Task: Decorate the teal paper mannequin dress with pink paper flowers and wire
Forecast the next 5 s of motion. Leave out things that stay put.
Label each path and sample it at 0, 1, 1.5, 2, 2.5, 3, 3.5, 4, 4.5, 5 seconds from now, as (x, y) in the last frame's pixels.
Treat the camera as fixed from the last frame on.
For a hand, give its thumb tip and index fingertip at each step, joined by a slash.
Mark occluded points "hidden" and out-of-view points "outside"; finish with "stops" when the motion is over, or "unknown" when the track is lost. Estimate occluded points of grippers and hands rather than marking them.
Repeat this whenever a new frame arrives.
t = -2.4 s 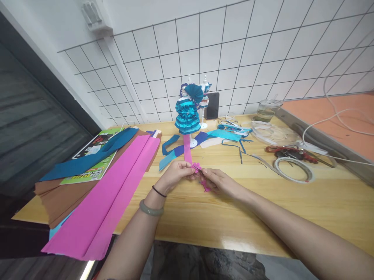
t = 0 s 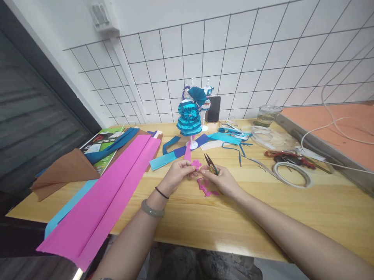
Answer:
yellow and black thread snips: (211, 165) (211, 164) (212, 165) (211, 164) (213, 164) (213, 165) (214, 165) (212, 166) (214, 165) (224, 155)
left hand: (197, 168)/(197, 170) (202, 172)/(200, 175) (202, 171)/(203, 176) (202, 170)/(200, 175) (201, 170)/(200, 173) (200, 169)/(201, 172) (199, 167)/(202, 172) (203, 170)/(203, 174) (203, 172)/(206, 175) (197, 164)/(197, 167)
right hand: (201, 171)/(201, 173) (203, 173)/(205, 177) (203, 174)/(205, 177) (203, 174)/(205, 177) (202, 173)/(203, 176) (203, 172)/(205, 174) (204, 171)/(205, 174) (202, 173)/(204, 176) (204, 174)/(204, 176) (215, 160)/(217, 167)

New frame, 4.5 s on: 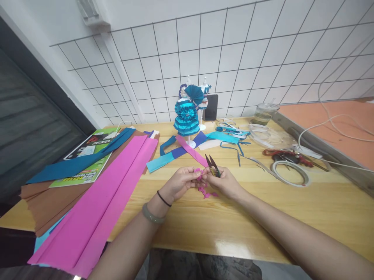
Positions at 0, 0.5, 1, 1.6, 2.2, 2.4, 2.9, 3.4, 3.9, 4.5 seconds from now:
pink paper flower cutout: (197, 171) (192, 164) (187, 161) (195, 166) (201, 167) (201, 167) (199, 169) stops
yellow and black thread snips: (213, 167) (223, 156) (221, 161) (226, 160) stops
left hand: (202, 174)/(205, 177) (196, 165)/(196, 169) (194, 161)/(193, 165) (200, 170)/(199, 173) (202, 175)/(201, 175) (201, 173)/(201, 169) (200, 170)/(199, 172) (198, 168)/(195, 170) stops
right hand: (203, 176)/(203, 178) (214, 161)/(216, 168) (219, 164)/(221, 161) (198, 170)/(195, 167) (205, 165)/(205, 164) (205, 166)/(204, 165) (201, 171)/(200, 163) (201, 173)/(200, 164) (200, 173)/(200, 164) (202, 171)/(201, 162)

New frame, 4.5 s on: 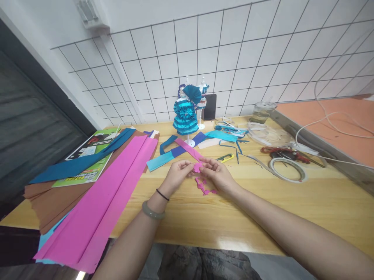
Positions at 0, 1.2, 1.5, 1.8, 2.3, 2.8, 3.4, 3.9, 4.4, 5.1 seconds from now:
left hand: (196, 165)/(196, 169) (197, 166)/(198, 169) (194, 164)/(196, 169) (193, 162)/(197, 169) (199, 171)/(201, 169) (199, 169)/(200, 169) (196, 167)/(200, 169) (199, 173)/(200, 168) stops
right hand: (200, 169)/(200, 160) (197, 177)/(194, 171) (199, 175)/(195, 173) (201, 173)/(196, 172) (201, 168)/(199, 170) (200, 168)/(198, 170) stops

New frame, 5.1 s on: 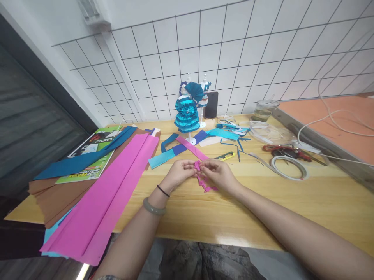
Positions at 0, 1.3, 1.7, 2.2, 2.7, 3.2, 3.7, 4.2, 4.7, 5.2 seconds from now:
pink paper flower cutout: (198, 165) (197, 165) (196, 164) (199, 164) (203, 161) (201, 162) (201, 164) (202, 165) (206, 161) (205, 157)
small pink paper cutout: hidden hidden hidden (194, 165) (172, 151) (145, 160) (144, 165) stops
left hand: (201, 171)/(201, 166) (201, 169)/(201, 167) (200, 167)/(199, 165) (200, 169)/(198, 163) (171, 153)/(170, 151) (147, 159)/(144, 158) (134, 164)/(132, 160) (201, 161)/(207, 167) (207, 158)/(206, 164) (208, 154)/(208, 156)
right hand: (200, 168)/(198, 169) (200, 166)/(198, 168) (200, 168)/(198, 166) (203, 163)/(202, 167) (204, 163)/(204, 167) (204, 165)/(202, 168) (202, 165)/(202, 169) (206, 166)/(202, 166) (209, 163)/(204, 163) (210, 162)/(203, 155)

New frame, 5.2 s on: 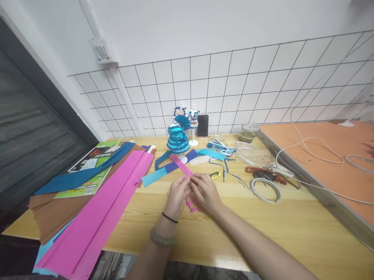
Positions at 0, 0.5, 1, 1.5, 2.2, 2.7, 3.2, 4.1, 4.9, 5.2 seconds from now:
pink paper flower cutout: (190, 180) (191, 174) (190, 171) (187, 170) (185, 177) (186, 175) (188, 173) (178, 165) (195, 149) (197, 147)
left hand: (191, 178)/(193, 179) (196, 174)/(198, 173) (193, 176)/(193, 178) (189, 172)/(189, 174) (184, 180)/(187, 180) (185, 176)/(189, 179) (191, 177)/(190, 179) (179, 169)/(179, 171) (180, 160)/(179, 158) (184, 156)/(180, 156)
right hand: (194, 184)/(188, 178) (196, 171)/(194, 164) (194, 166)/(193, 159) (192, 166)/(190, 160) (189, 165)/(184, 164) (188, 173)/(188, 173) (192, 168)/(189, 171) (180, 163)/(179, 159) (197, 149)/(197, 144) (199, 147)/(199, 143)

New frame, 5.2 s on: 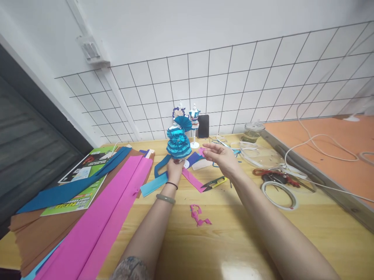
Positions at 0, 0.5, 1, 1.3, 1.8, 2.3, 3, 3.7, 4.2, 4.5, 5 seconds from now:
pink paper flower cutout: (202, 151) (207, 148) (207, 148) (206, 149) (196, 158) (207, 152) (244, 132) (229, 138) (213, 148) (207, 165) (203, 188)
short pink paper strip: (192, 180) (194, 178) (193, 180) (172, 176) (134, 176) (140, 183) stops
curly pink paper scrap: (199, 216) (199, 216) (199, 216) (199, 216) (199, 216) (202, 211) (223, 160) stops
mannequin with teal paper dress: (178, 142) (178, 142) (178, 142) (178, 142) (178, 142) (178, 142) (178, 142) (182, 141) (183, 152) (185, 158) (186, 158)
left hand: (185, 160)/(182, 160) (181, 167)/(182, 166) (182, 174)/(186, 174) (165, 166)/(170, 165) (129, 172)/(135, 171) (206, 218)/(207, 213) (220, 163)/(219, 164) (187, 156)/(188, 158) (191, 168)/(190, 168) (192, 174)/(191, 175) (193, 176)/(192, 176)
right hand: (204, 151)/(203, 146) (210, 148)/(208, 143) (211, 148)/(209, 142) (209, 149)/(207, 144) (200, 160)/(197, 153) (212, 153)/(208, 145) (249, 134)/(246, 127) (234, 139)/(231, 132) (217, 150)/(213, 143) (210, 167)/(207, 160) (204, 189)/(201, 182)

